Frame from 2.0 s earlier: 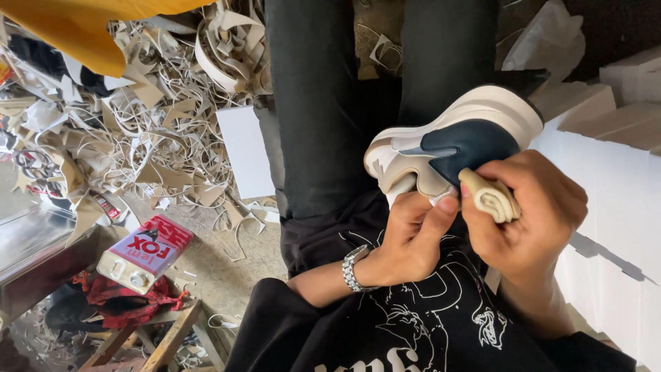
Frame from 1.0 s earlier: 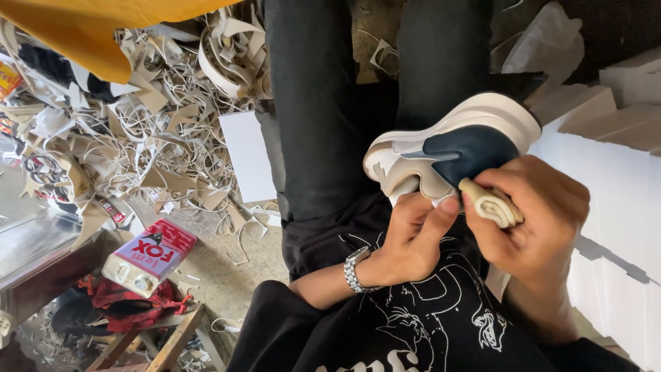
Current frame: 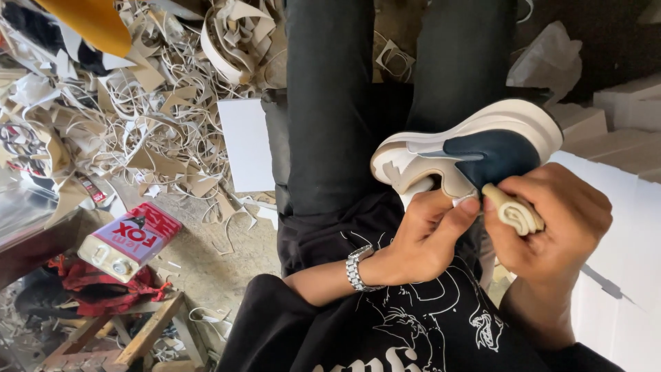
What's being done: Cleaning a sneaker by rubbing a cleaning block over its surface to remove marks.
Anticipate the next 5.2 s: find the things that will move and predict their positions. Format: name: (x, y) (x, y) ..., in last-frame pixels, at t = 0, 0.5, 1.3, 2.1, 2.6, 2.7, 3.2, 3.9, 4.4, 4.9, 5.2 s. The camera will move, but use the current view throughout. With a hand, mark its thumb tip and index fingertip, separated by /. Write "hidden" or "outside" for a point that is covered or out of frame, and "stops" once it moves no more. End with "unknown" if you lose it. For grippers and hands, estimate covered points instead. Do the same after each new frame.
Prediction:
white, beige and navy sneaker: (465, 153) (457, 159) (454, 155) (452, 154) (454, 155) (454, 159) (454, 158) (457, 160) (452, 159) (488, 160) (406, 163)
rolled beige cleaning block: (513, 211) (519, 204) (524, 208) (525, 190) (521, 190) (524, 213) (522, 211) (592, 192) (482, 215) (646, 268) (510, 218)
left hand: (471, 203)/(452, 227) (477, 207)/(463, 230) (473, 205)/(459, 232) (479, 207)/(466, 230) (479, 207)/(459, 233) (477, 208)/(463, 231) (477, 207)/(464, 231) (458, 211)/(437, 235) (452, 212)/(436, 240) (488, 264)/(457, 257) (421, 248)/(375, 241)
right hand: (487, 180)/(501, 186) (492, 178)/(506, 181) (494, 187)/(507, 183) (500, 181)/(514, 173) (499, 180)/(514, 175) (502, 189)/(509, 185) (501, 195)/(506, 184) (567, 186)/(579, 170) (463, 192)/(466, 192) (617, 270)/outside (480, 213)/(490, 200)

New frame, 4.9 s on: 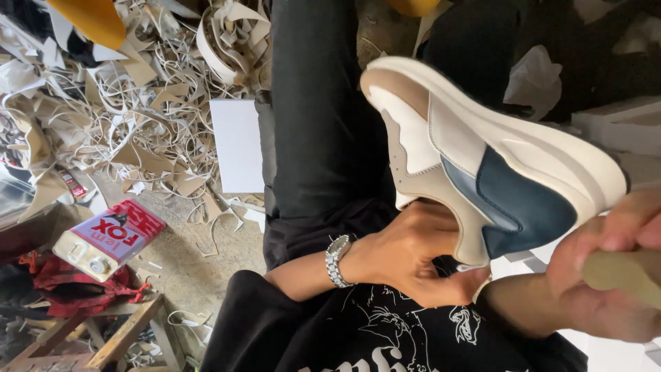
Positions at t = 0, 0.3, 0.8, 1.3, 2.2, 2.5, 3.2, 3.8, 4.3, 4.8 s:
white, beige and navy sneaker: (480, 165) (400, 167) (383, 171) (378, 168) (379, 164) (387, 163) (437, 180) (409, 166) (418, 153) (419, 151)
rolled beige cleaning block: (623, 276) (498, 224) (404, 167) (501, 105) (459, 106) (442, 165) (519, 163) (493, 164) (426, 195) (438, 163)
left hand: (477, 266)/(447, 259) (412, 250)/(366, 242) (369, 235)/(325, 227) (346, 224)/(312, 224) (339, 217)/(327, 213) (362, 203)/(337, 216) (404, 251)/(405, 195) (380, 194)/(401, 185) (393, 186)/(423, 183) (391, 181)/(420, 173)
right hand: (596, 278)/(638, 240) (470, 219)/(479, 206) (401, 181)/(389, 178) (481, 104)/(486, 94) (451, 106)/(459, 102) (437, 159)/(434, 157) (510, 162)/(519, 149) (477, 165)/(489, 156) (419, 180)/(430, 175) (429, 167)/(434, 163)

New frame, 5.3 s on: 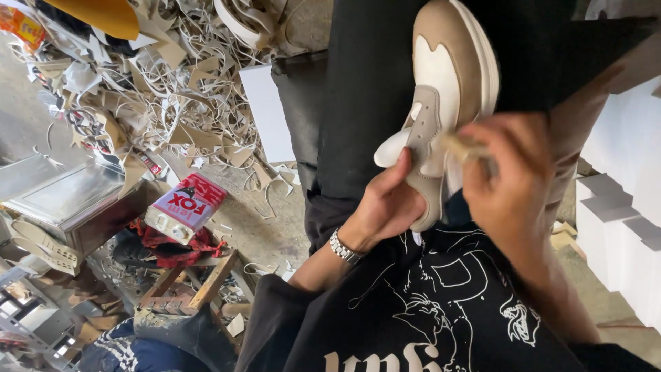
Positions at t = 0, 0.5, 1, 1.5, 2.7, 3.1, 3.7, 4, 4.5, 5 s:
white, beige and navy sneaker: (446, 116) (443, 119) (444, 115) (448, 125) (439, 95) (433, 103) (430, 100) (436, 96) (446, 115) (446, 113)
rolled beige cleaning block: (463, 148) (444, 169) (443, 173) (538, 79) (479, 92) (469, 128) (478, 80) (469, 91) (478, 108) (555, 77)
left hand: (409, 150)/(450, 140) (406, 154)/(444, 143) (399, 142)/(446, 155) (405, 153)/(442, 132) (439, 114)/(440, 111) (428, 120)/(434, 110) (428, 122)/(432, 111) (434, 120)/(440, 102) (375, 146)/(454, 139) (357, 146)/(445, 150)
right hand: (469, 138)/(467, 130) (435, 157)/(445, 151) (447, 154)/(441, 154) (507, 69)/(526, 68) (467, 71)/(478, 73) (459, 121)/(470, 108) (463, 69)/(475, 74) (464, 83)/(469, 87) (461, 114)/(473, 105) (524, 84)/(544, 70)

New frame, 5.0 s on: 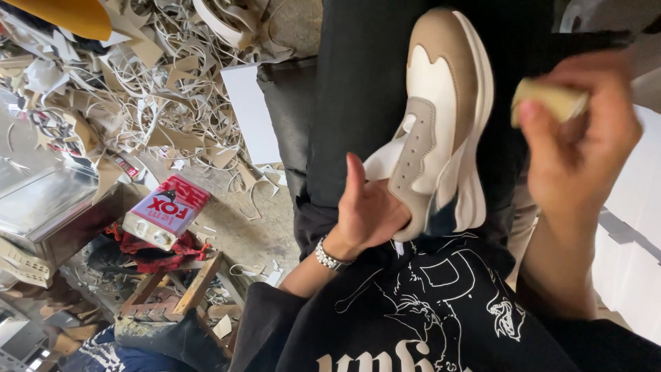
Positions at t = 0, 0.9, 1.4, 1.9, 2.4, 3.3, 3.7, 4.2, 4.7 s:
white, beige and navy sneaker: (442, 129) (436, 127) (443, 115) (447, 102) (455, 107) (458, 107) (458, 111) (439, 99) (472, 108)
rolled beige cleaning block: (549, 102) (490, 148) (566, 106) (538, 11) outside outside outside (599, 10) outside
left hand: (354, 159)/(441, 164) (418, 175)/(410, 191) (431, 196)/(426, 165) (453, 194)/(450, 186) (453, 195)/(451, 190) (449, 189)/(451, 190) (447, 193)/(454, 188) (414, 151)/(421, 113) (441, 169)/(447, 136)
right hand: (521, 108)/(538, 94) (475, 138)/(484, 119) (536, 104)/(551, 91) (517, 15)/(527, 10) outside outside outside (579, 13)/outside outside

